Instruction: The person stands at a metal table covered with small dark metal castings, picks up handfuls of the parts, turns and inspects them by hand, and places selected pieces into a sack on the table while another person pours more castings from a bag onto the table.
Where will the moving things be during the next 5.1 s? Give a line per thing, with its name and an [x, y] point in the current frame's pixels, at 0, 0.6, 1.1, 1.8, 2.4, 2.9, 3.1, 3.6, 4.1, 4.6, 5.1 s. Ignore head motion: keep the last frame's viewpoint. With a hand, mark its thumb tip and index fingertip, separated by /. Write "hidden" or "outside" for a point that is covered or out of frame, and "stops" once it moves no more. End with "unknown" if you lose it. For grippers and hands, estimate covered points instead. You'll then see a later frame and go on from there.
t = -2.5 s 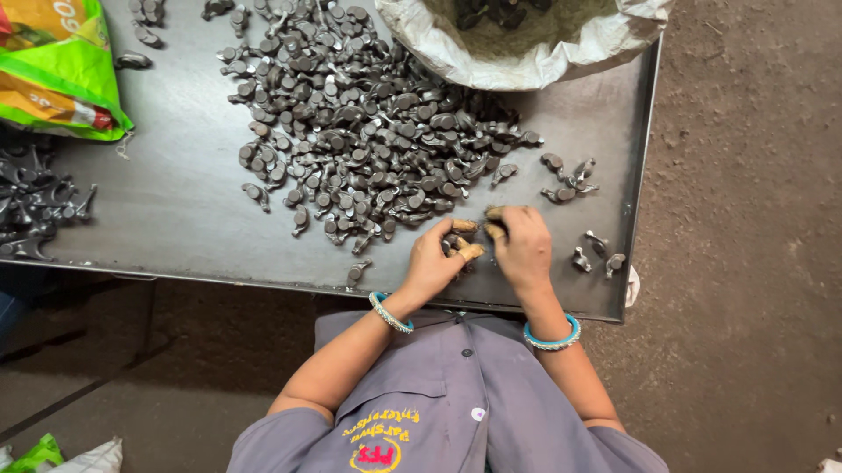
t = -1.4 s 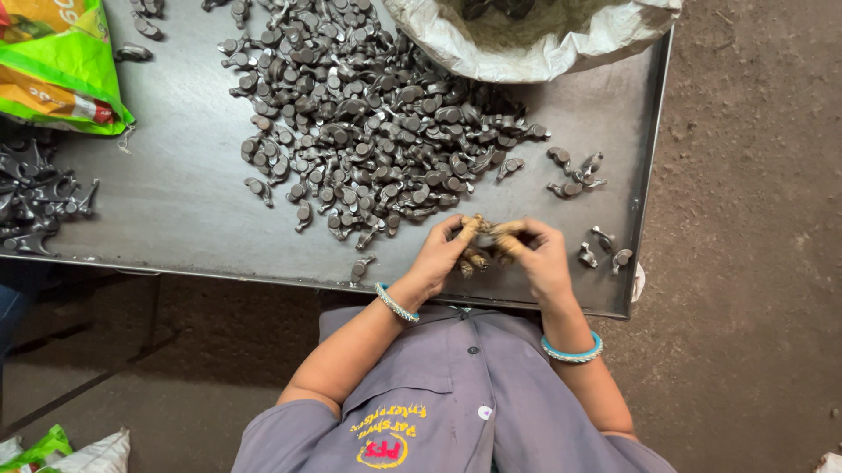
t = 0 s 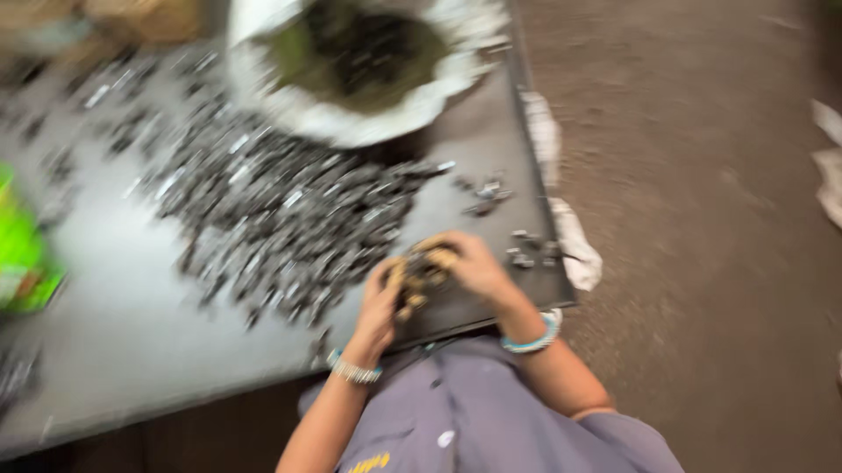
first handful of dark metal castings: [410, 282] [380, 276] [372, 279] [346, 291] [339, 288] [358, 275] [379, 243] [404, 267] [421, 299] [422, 307] [420, 309]
small bunch of dark metal castings: hidden hidden hidden hidden hidden [402, 174] [401, 187] [415, 254] stops
small dark metal casting: [421, 263] [391, 260] [385, 263] hidden hidden hidden hidden hidden hidden hidden hidden
small dark metal casting: hidden hidden hidden hidden hidden hidden hidden hidden [439, 272] [456, 271] [458, 294]
left hand: [400, 269]/[404, 257] [379, 252]/[383, 245] [368, 252]/[373, 247] [339, 266]/[346, 258] [329, 265]/[339, 258] [346, 254]/[356, 242] [369, 235]/[372, 219] [398, 245]/[399, 231] [411, 274]/[424, 267] [411, 279]/[423, 277] [412, 284]/[424, 277]
right hand: [431, 255]/[421, 248] [411, 265]/[409, 252] [402, 264]/[406, 245] [419, 271]/[425, 261] [415, 262]/[424, 245] [376, 186]/[403, 139] [387, 196]/[397, 156] [431, 258]/[421, 229] [446, 280]/[448, 260] [472, 273]/[471, 261] [461, 283]/[460, 276]

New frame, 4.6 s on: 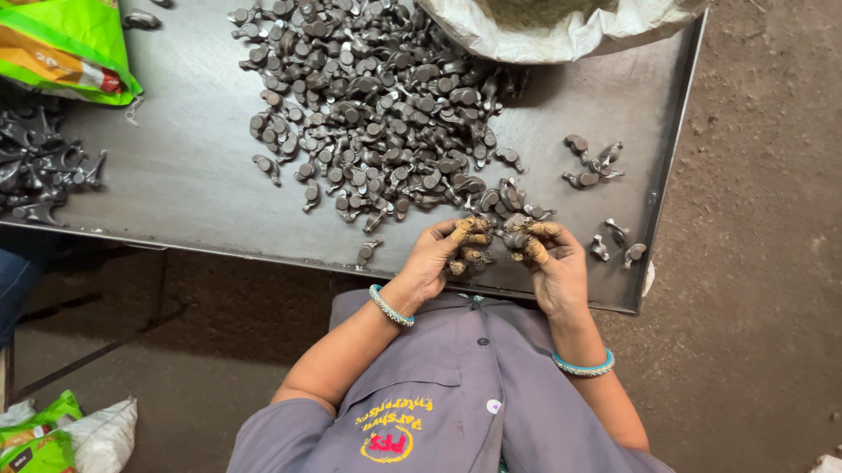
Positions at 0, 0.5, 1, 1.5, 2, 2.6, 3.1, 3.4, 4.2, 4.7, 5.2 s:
first handful of dark metal castings: [467, 255] [466, 256] [447, 262] [459, 261] [460, 255] [442, 245] [458, 245] [458, 247] [449, 246] [445, 249] [456, 254]
small dark metal casting: [516, 233] [511, 256] hidden hidden hidden hidden hidden hidden hidden hidden hidden
small dark metal casting: hidden hidden [532, 210] [557, 226] [572, 227] [603, 246] hidden hidden hidden hidden hidden
small dark metal casting: hidden hidden hidden hidden hidden [518, 217] [559, 227] [558, 225] [608, 234] [612, 235] hidden
small dark metal casting: hidden hidden hidden hidden hidden hidden hidden hidden hidden [515, 195] [560, 211]
left hand: [467, 224]/[479, 226] [468, 229]/[481, 227] [473, 281]/[470, 267] [487, 278]/[490, 264] [487, 266]/[492, 255] [467, 250]/[473, 238] [481, 248]/[487, 235] [480, 248]/[487, 239] [463, 232]/[474, 224] [459, 236]/[470, 231] [470, 239]/[479, 234]
right hand: [532, 242]/[536, 229] [518, 247]/[519, 240] [531, 223]/[537, 199] [570, 223]/[559, 219] [588, 231]/[585, 219] [497, 225]/[529, 203] [571, 226]/[562, 218] [571, 225]/[557, 224] [602, 235]/[617, 227] [510, 206]/[519, 178] [566, 220]/[563, 202]

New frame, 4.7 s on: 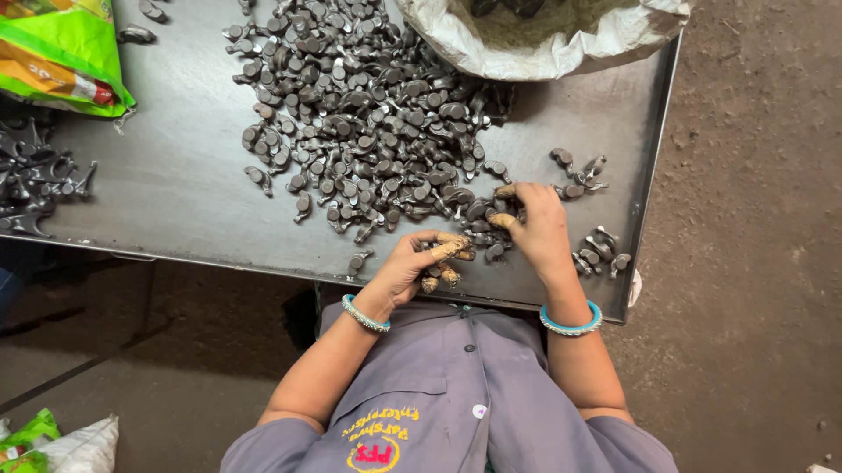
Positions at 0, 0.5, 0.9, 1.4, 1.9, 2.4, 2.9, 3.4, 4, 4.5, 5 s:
first handful of dark metal castings: [435, 260] [446, 265] [458, 273] [455, 269] [456, 281] [457, 282] [458, 282] [459, 280] stops
small dark metal casting: [504, 206] [548, 223] [514, 245] hidden hidden hidden hidden hidden hidden hidden hidden
small dark metal casting: hidden [511, 210] [511, 210] [513, 215] [540, 227] [475, 272] hidden hidden hidden hidden hidden
small dark metal casting: hidden hidden hidden hidden hidden hidden hidden hidden [495, 217] [525, 217] [530, 218]
left hand: [449, 247]/[460, 242] [460, 249]/[469, 245] [465, 242]/[489, 240] [454, 238]/[476, 253] [456, 253]/[484, 269] [460, 248]/[492, 255] [460, 254]/[490, 266] [456, 256]/[493, 260] stops
right hand: [500, 217]/[507, 190] [553, 231]/[550, 213] [531, 252]/[530, 232] [531, 222]/[517, 203] [551, 241]/[558, 215] [513, 251]/[510, 238] [528, 241]/[538, 215] [542, 228]/[536, 216] [500, 234]/[493, 212] [521, 230]/[531, 203] [540, 220]/[532, 209]

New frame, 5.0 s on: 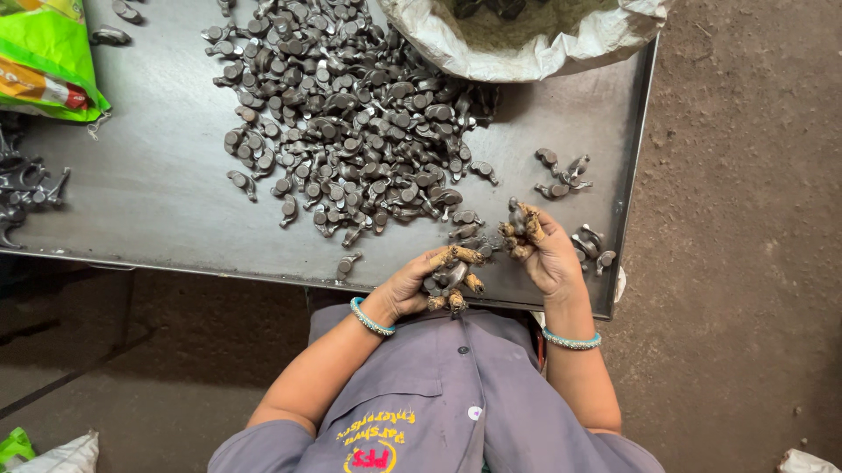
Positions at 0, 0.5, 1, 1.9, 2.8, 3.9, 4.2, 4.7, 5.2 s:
first handful of dark metal castings: [446, 276] [446, 273] [437, 245] hidden hidden hidden hidden hidden hidden
small dark metal casting: [517, 218] [497, 248] hidden hidden hidden hidden hidden hidden hidden
small dark metal casting: hidden hidden [482, 243] [483, 236] [589, 215] [601, 228] stops
small dark metal casting: hidden hidden hidden hidden [486, 258] [477, 239] [484, 247] hidden hidden
left hand: [447, 254]/[476, 258] [441, 246]/[474, 250] [421, 214]/[456, 213] [471, 230]/[468, 208] [456, 248]/[451, 229] [463, 247]/[463, 234] [460, 244]/[465, 242] [448, 222]/[460, 237] [479, 269]/[467, 240]
right hand: [527, 220]/[519, 208] [509, 246]/[500, 233] [480, 253]/[485, 232] [483, 249]/[495, 230] [578, 234]/[588, 226] [496, 248]/[496, 224] [503, 242]/[497, 232] [496, 266]/[488, 248] [504, 254]/[507, 239]

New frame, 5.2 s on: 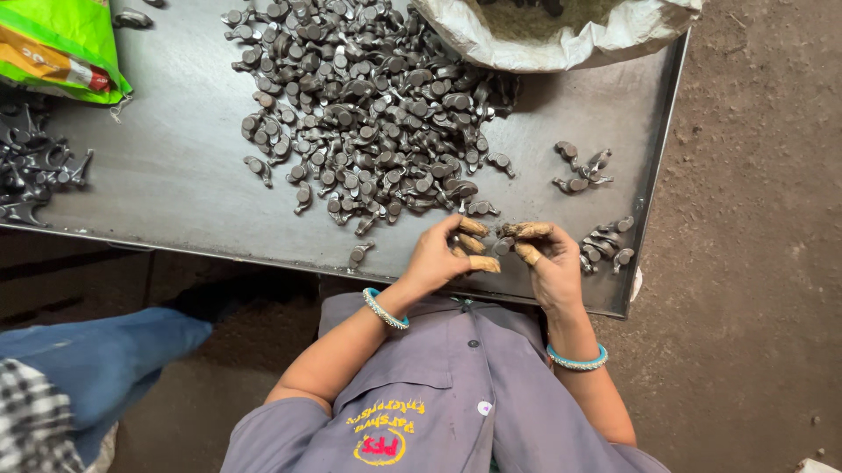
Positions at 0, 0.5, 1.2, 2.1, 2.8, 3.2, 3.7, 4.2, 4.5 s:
second handful of dark metal castings: [459, 244] [457, 245] [443, 239] [460, 245] [426, 225] [434, 224] [433, 226] [430, 226] [444, 227]
small dark metal casting: [482, 208] [482, 208] [475, 204] [489, 230] hidden hidden hidden hidden hidden
small dark metal casting: hidden hidden hidden hidden [476, 198] [511, 205] hidden hidden hidden
left hand: [492, 263]/[481, 233] [483, 248]/[482, 238] [461, 227]/[461, 229] [470, 225]/[476, 234] [435, 214]/[443, 209] [454, 218]/[458, 205] [426, 192]/[454, 201] [423, 190]/[450, 200] [437, 194]/[460, 200]
right hand: [518, 248]/[521, 233] [519, 243]/[518, 225] [474, 215]/[482, 190] [502, 225]/[495, 215] [478, 199]/[483, 182] [517, 200]/[506, 194] [486, 215]/[482, 188] [489, 215]/[495, 196] [492, 212]/[481, 200]

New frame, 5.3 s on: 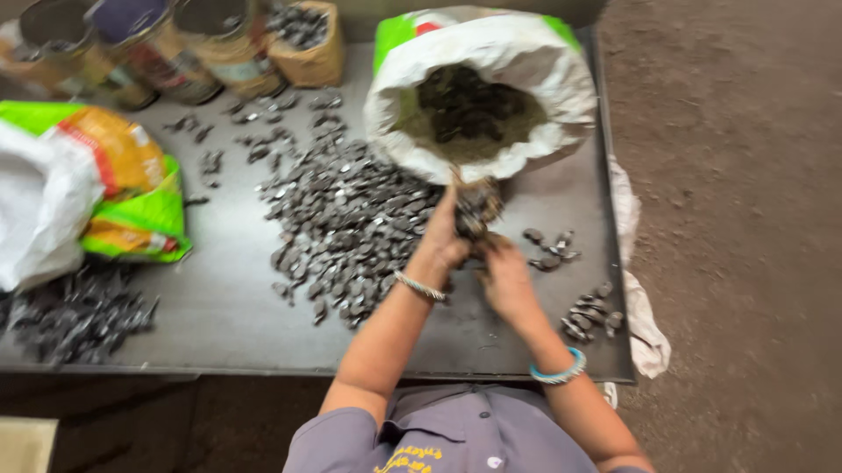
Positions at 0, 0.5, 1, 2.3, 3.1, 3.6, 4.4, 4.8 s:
small dark metal casting: hidden hidden hidden hidden hidden [458, 320] [508, 326] [468, 335]
left hand: [451, 165]/[482, 170] [450, 114]/[450, 101] [346, 305]/[312, 257] [437, 308]/[388, 261] [466, 321]/[466, 317] [418, 326]/[407, 324] [470, 330]/[448, 323] [443, 310]/[463, 326]
right hand: [479, 271]/[478, 239] [452, 266]/[449, 245] [468, 299]/[462, 288] [508, 310]/[508, 293] [504, 318]/[498, 312] [465, 339]/[465, 309] [520, 325]/[517, 316] [492, 325]/[485, 310]

